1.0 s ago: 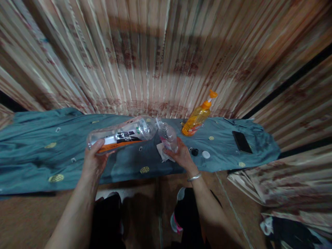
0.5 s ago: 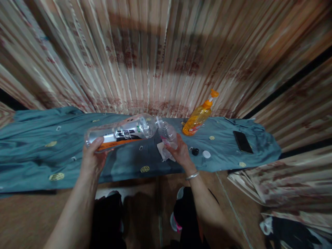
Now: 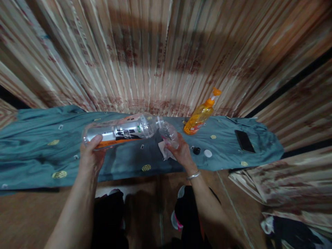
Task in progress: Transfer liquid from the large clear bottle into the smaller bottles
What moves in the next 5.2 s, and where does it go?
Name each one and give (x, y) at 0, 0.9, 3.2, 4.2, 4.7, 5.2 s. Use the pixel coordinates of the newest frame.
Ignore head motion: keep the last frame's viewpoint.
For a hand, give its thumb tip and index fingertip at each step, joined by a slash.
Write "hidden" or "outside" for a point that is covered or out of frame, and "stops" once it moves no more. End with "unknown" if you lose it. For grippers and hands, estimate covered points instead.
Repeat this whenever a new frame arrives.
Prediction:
large clear bottle with silver and orange label: (120, 132) (125, 133) hidden (123, 141) stops
small clear plastic bottle: (169, 133) (171, 130) (176, 132) stops
left hand: (104, 135)/(93, 122) (111, 139)/(96, 127) unknown

